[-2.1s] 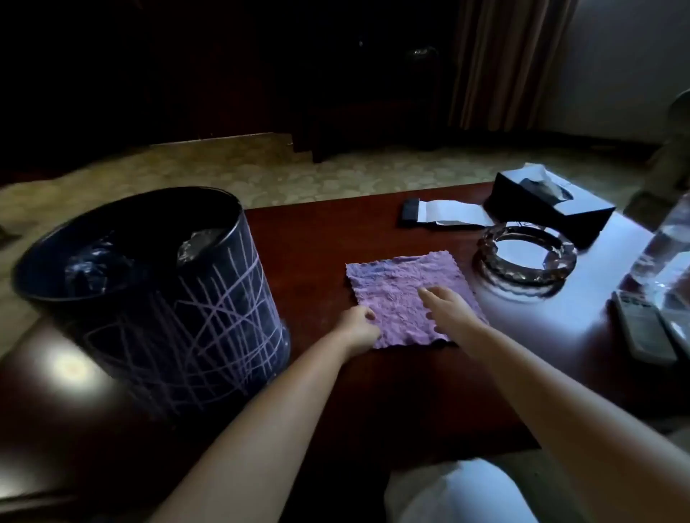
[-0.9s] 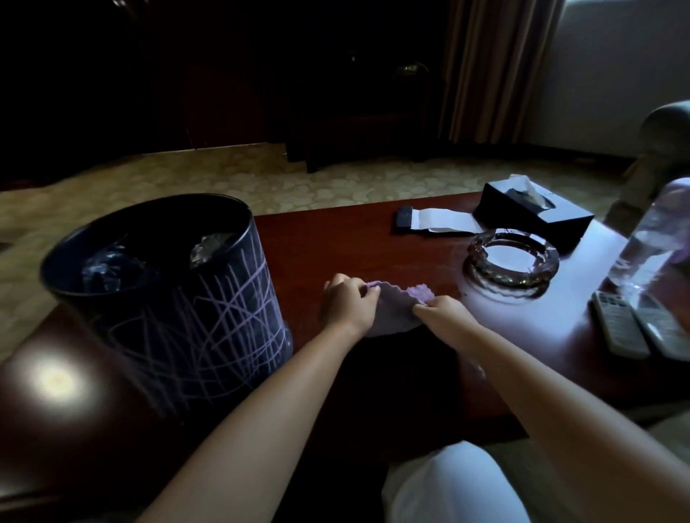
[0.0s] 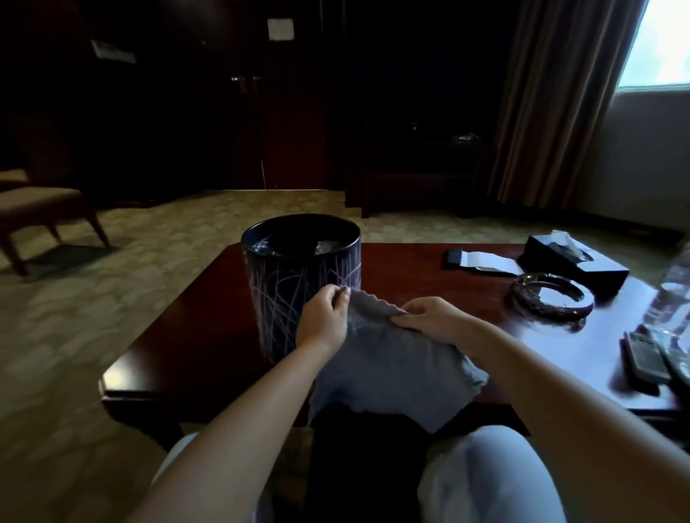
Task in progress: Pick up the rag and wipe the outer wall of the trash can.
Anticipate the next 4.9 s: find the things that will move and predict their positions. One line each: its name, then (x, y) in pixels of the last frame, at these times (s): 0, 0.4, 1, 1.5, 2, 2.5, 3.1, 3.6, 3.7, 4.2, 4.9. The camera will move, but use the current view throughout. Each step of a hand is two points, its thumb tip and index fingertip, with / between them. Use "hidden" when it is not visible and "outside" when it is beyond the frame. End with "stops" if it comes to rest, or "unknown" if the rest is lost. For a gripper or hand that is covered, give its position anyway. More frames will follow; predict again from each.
purple cleaning rag: (390, 364) (367, 357) (387, 375) (371, 347) (373, 343) (392, 352) (406, 346) (368, 338) (357, 330) (335, 337) (332, 331)
left hand: (346, 285)/(349, 291) (333, 297)/(333, 308) (340, 289)/(342, 299) (364, 317)/(362, 325) (366, 331)/(362, 330) (382, 370)/(396, 370) (318, 289)/(331, 296) (307, 239)/(314, 248) (309, 245)/(314, 254) (316, 249)/(309, 258) (312, 247)/(311, 262)
right hand: (390, 318)/(394, 323) (377, 317)/(362, 309) (369, 324)/(373, 332) (387, 303)/(370, 310) (372, 296)/(368, 291) (406, 289)/(403, 288) (391, 307)/(393, 294) (362, 284)/(354, 277) (350, 273)/(350, 269) (331, 283)/(335, 281) (327, 270)/(331, 270)

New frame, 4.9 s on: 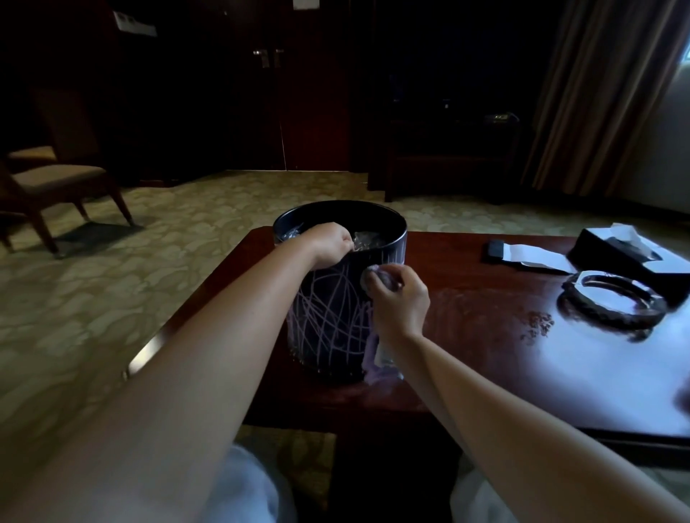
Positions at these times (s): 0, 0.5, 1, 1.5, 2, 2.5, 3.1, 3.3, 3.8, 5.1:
purple cleaning rag: (376, 340) (375, 353) (373, 359) (370, 377) (367, 408) (368, 414) (371, 429) (371, 430) (374, 439) (378, 451)
left hand: (353, 240)/(350, 257) (354, 243)/(351, 253) (351, 243)/(349, 253) (352, 243)/(350, 252) (352, 242)/(352, 254) (352, 242)/(353, 256) (353, 240)/(345, 251) (360, 236)/(343, 241) (360, 238)/(342, 247) (361, 232)/(345, 258)
right hand: (371, 268)/(376, 268) (375, 291)/(379, 291) (371, 307)/(378, 305) (370, 327)/(373, 331) (367, 358)/(371, 359) (367, 366)/(372, 368) (366, 364)/(370, 365) (367, 366)/(369, 366) (364, 376)/(360, 370) (377, 380)/(372, 364)

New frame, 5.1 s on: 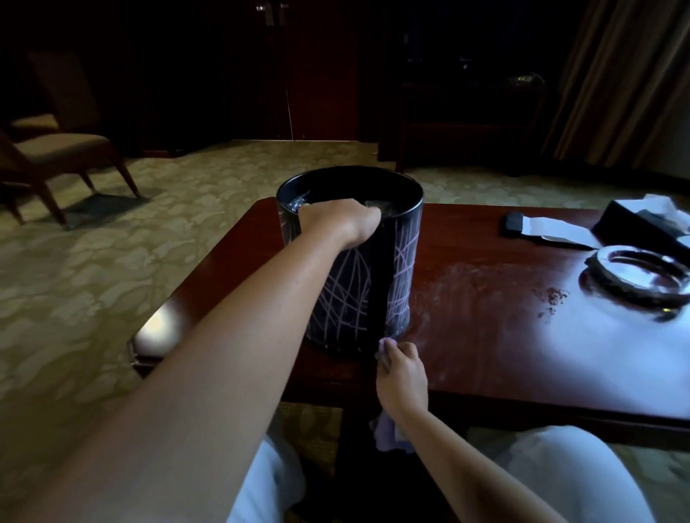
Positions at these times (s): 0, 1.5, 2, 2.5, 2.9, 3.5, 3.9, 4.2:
purple cleaning rag: (386, 427) (364, 353) (363, 354) (376, 425) (379, 425) (363, 413) (390, 377) (397, 230)
left hand: (373, 199)/(354, 228) (373, 198)/(352, 225) (374, 197)/(356, 226) (371, 198)/(351, 225) (370, 197)/(352, 223) (358, 208)/(358, 222) (347, 208)/(369, 199) (358, 205)/(379, 193)
right hand: (386, 357)/(381, 340) (363, 363)/(356, 357) (368, 375)/(356, 354) (386, 359)/(384, 341) (385, 361)/(383, 339) (377, 349)/(380, 332) (399, 297)/(400, 265) (394, 253)/(397, 211)

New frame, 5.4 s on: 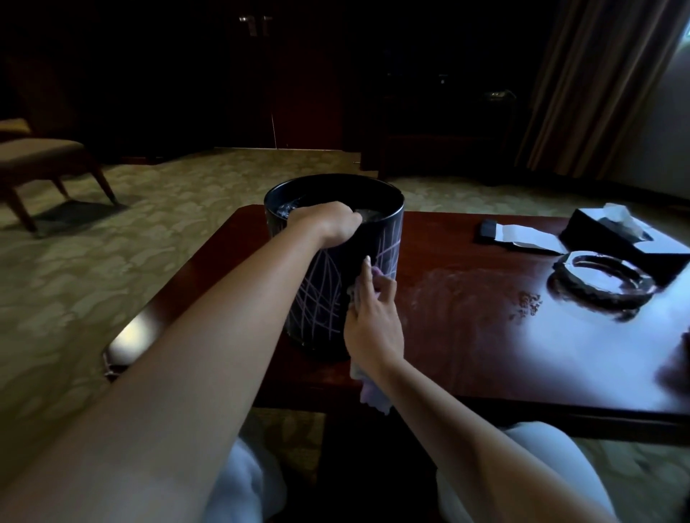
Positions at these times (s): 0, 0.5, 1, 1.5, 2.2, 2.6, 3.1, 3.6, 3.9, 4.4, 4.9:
purple cleaning rag: (363, 377) (361, 327) (361, 342) (361, 345) (361, 399) (351, 368) (341, 397) (342, 387) (358, 403) (355, 399) (351, 349)
black trash can with scribbled lines: (337, 265) (337, 264) (338, 263) (338, 263) (339, 264) (338, 264) (339, 264) (343, 265) (344, 264) (351, 267) (352, 267)
left hand: (356, 210)/(350, 229) (358, 207)/(345, 236) (360, 205)/(345, 232) (358, 207)/(344, 235) (354, 207)/(342, 237) (350, 205)/(344, 231) (342, 205)/(350, 222) (344, 212)/(348, 232) (342, 214)/(342, 231) (349, 207)/(359, 222) (359, 212)/(368, 232)
right hand: (357, 300)/(370, 251) (358, 334)/(371, 300) (363, 361)/(367, 322) (367, 371)/(370, 325) (368, 377)/(368, 338) (353, 376)/(355, 341) (341, 380)/(344, 357) (346, 384)/(346, 351) (362, 367)/(374, 347) (372, 367)/(373, 348) (367, 329)/(382, 296)

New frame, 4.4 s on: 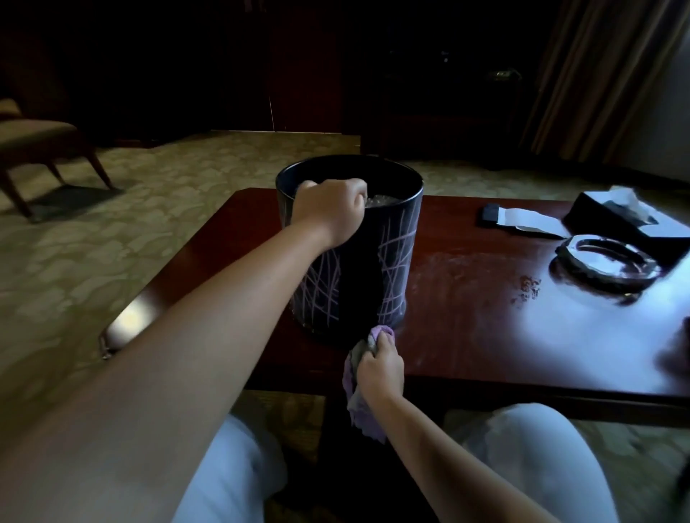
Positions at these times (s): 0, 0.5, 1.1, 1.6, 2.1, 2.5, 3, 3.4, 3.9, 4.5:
purple cleaning rag: (355, 383) (350, 333) (352, 322) (369, 275) (372, 269) (371, 257) (360, 362) (358, 371) (358, 374) (358, 384)
left hand: (349, 186)/(360, 203) (359, 192)/(369, 213) (355, 197)/(365, 215) (358, 196)/(366, 211) (358, 199)/(368, 217) (358, 198)/(365, 216) (356, 200)/(368, 214) (355, 200)/(365, 216) (359, 198)/(367, 212) (357, 191)/(371, 208)
right hand: (372, 351)/(373, 332) (367, 313)/(382, 280) (355, 329)/(382, 281) (369, 298)/(379, 247) (376, 298)/(384, 239) (370, 277)/(385, 222) (373, 366)/(383, 315) (371, 367)/(371, 340) (366, 352)/(382, 325) (367, 378)/(376, 356)

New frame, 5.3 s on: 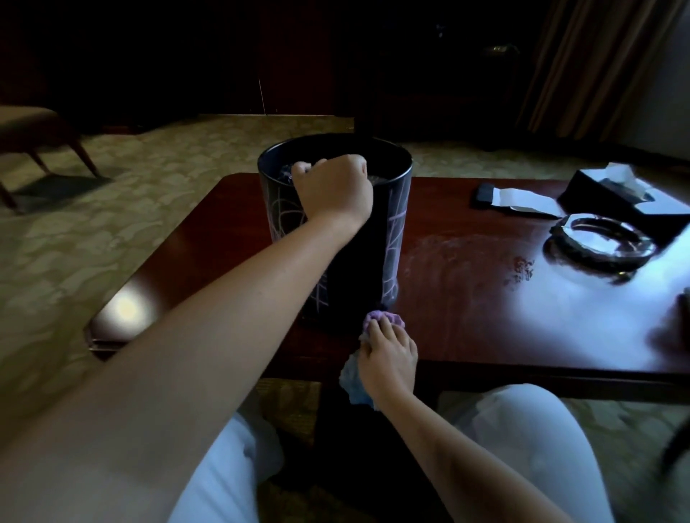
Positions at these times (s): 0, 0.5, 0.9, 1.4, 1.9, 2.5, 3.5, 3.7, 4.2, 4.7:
purple cleaning rag: (356, 367) (359, 359) (348, 365) (366, 359) (363, 360) (362, 362) (384, 242) (387, 210) (384, 279) (389, 245)
black trash can with scribbled lines: (339, 232) (338, 231) (346, 229) stops
left hand: (342, 174)/(359, 188) (346, 170)/(369, 179) (332, 171)/(360, 185) (332, 177)/(359, 189) (332, 177)/(361, 188) (333, 174)/(360, 188) (337, 172)/(361, 187) (340, 170)/(361, 185) (336, 178)/(363, 192) (333, 177)/(364, 172)
right hand: (364, 343)/(366, 324) (380, 320)/(389, 298) (365, 333)/(375, 310) (390, 325)/(403, 303) (385, 327)/(400, 302) (378, 331)/(391, 307) (366, 258)/(389, 216) (366, 234)/(391, 183) (360, 294)/(384, 249) (373, 270)/(394, 222)

